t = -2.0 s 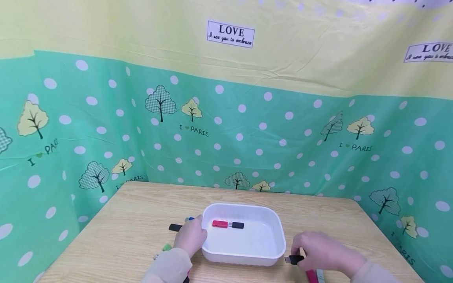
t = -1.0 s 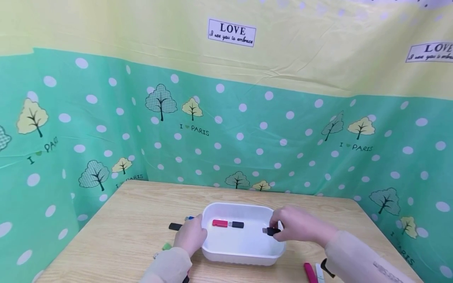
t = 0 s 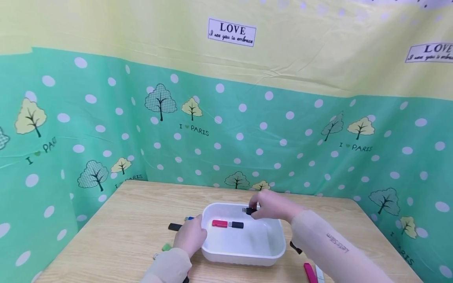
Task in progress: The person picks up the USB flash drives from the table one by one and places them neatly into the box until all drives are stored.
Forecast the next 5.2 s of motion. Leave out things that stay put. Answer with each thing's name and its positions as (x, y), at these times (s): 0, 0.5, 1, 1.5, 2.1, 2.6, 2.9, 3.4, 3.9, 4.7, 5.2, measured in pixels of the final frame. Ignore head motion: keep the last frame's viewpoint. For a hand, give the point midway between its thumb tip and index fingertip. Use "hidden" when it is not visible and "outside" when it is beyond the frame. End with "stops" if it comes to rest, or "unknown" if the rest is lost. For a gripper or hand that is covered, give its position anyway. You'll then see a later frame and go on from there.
black USB flash drive: (250, 211) (247, 206) (247, 209) (249, 220) (249, 224) (249, 225) (249, 226) (249, 226) (249, 225) (253, 226) (253, 226)
right hand: (248, 217) (245, 212) (245, 216) (248, 225) (252, 224) (253, 224) (251, 225) (251, 224) (251, 223) (255, 218) (267, 217)

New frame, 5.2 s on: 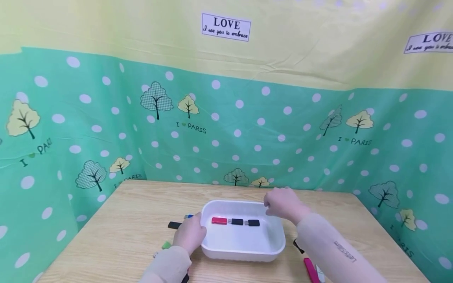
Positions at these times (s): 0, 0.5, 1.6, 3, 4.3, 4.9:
right hand: (266, 213) (280, 225) (302, 256) (306, 274) (303, 278) (302, 279)

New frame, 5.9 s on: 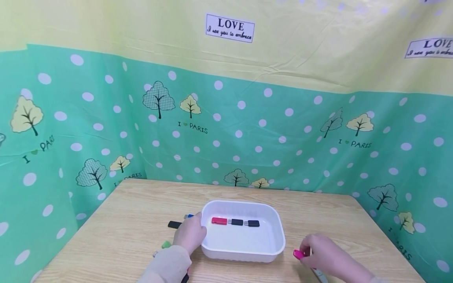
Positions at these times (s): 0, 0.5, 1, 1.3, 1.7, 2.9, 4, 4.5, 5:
pink USB flash drive: (299, 255) (291, 241) (275, 227) (261, 220) (248, 214) (218, 214) hidden hidden (219, 226)
right hand: (298, 263) (290, 249) (274, 235) (261, 229) (248, 222) (218, 220) unknown

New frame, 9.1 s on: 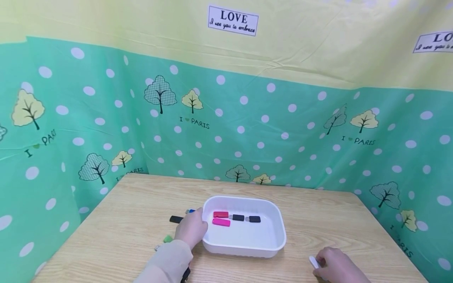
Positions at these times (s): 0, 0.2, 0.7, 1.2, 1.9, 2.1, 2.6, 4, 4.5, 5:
white USB flash drive: (316, 264) (314, 264) (313, 266) (312, 265) (311, 264) (310, 263) (308, 257) (275, 221) (262, 214) (250, 209)
right hand: (313, 274) (313, 274) (311, 275) (311, 274) (310, 274) (310, 273) (306, 265) (276, 228) (264, 222) (251, 216)

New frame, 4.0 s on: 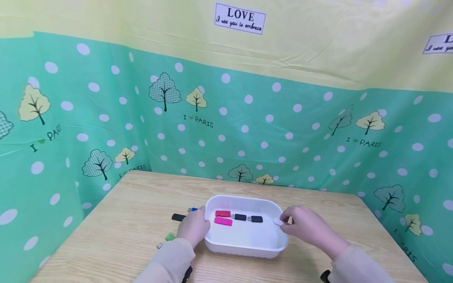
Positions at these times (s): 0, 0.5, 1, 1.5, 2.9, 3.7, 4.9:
white USB flash drive: (280, 222) (266, 215) (255, 209) (240, 203) (237, 221) stops
right hand: (279, 229) (267, 222) (254, 216) (240, 210) (236, 223) stops

